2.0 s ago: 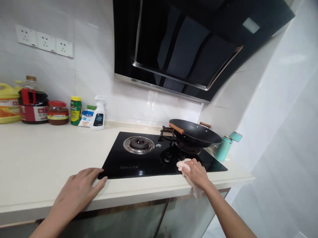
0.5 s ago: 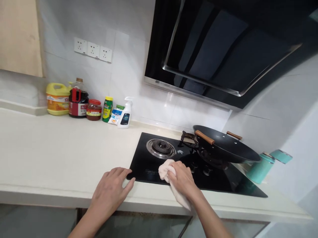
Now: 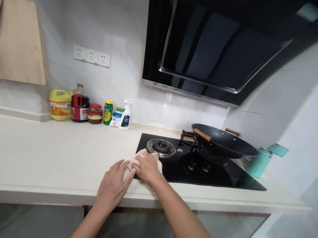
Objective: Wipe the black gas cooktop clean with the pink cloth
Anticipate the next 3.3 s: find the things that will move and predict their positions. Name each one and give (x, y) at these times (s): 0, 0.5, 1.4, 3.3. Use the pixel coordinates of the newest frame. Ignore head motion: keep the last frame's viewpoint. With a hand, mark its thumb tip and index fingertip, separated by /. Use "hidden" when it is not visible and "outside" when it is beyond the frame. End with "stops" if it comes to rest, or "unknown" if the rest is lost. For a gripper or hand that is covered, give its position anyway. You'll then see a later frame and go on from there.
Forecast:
pink cloth: (144, 163) (171, 177) (161, 172) (157, 171)
left hand: (132, 170)/(129, 163) (132, 173)/(130, 170) (135, 174)/(132, 171) (132, 172)/(131, 166)
right hand: (135, 165)/(137, 162) (169, 175)/(168, 174) (148, 176)/(153, 168) (151, 173)/(148, 165)

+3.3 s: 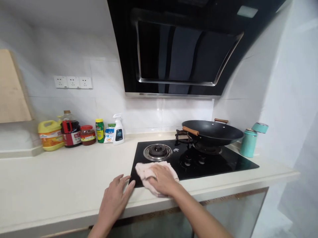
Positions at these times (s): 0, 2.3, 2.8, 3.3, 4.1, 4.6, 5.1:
pink cloth: (155, 176) (163, 144) (157, 143) (147, 151) (154, 166) (162, 164) (163, 166)
left hand: (131, 182)/(130, 177) (166, 143)/(164, 139) (156, 142)/(155, 140) (149, 148)/(146, 146) (163, 165)/(157, 161) (176, 160)/(174, 154) (174, 161)/(168, 156)

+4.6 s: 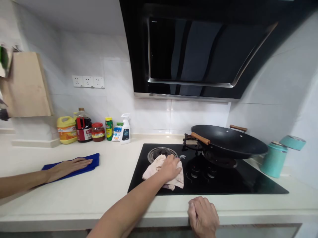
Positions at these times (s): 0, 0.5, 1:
pink cloth: (165, 172) (166, 174) (155, 169)
left hand: (181, 169)/(180, 161) (178, 170)/(172, 163) (154, 160)/(155, 157)

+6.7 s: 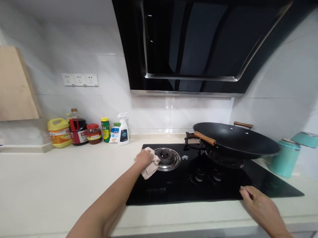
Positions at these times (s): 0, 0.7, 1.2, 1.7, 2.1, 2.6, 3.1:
pink cloth: (150, 164) (159, 172) (151, 171) (165, 170) (165, 173) (153, 174) (145, 165)
left hand: (153, 156)/(150, 152) (163, 170)/(155, 166) (169, 169)/(165, 168) (182, 167)/(179, 162) (180, 169)/(177, 165) (160, 168)/(158, 167) (151, 159)/(150, 158)

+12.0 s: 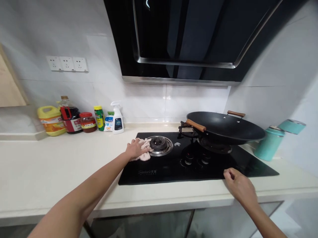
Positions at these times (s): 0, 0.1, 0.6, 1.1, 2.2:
pink cloth: (142, 150) (143, 152) (153, 158) hidden (140, 146)
left hand: (149, 148)/(145, 143) (151, 151)/(147, 146) (160, 159)/(156, 152) unknown

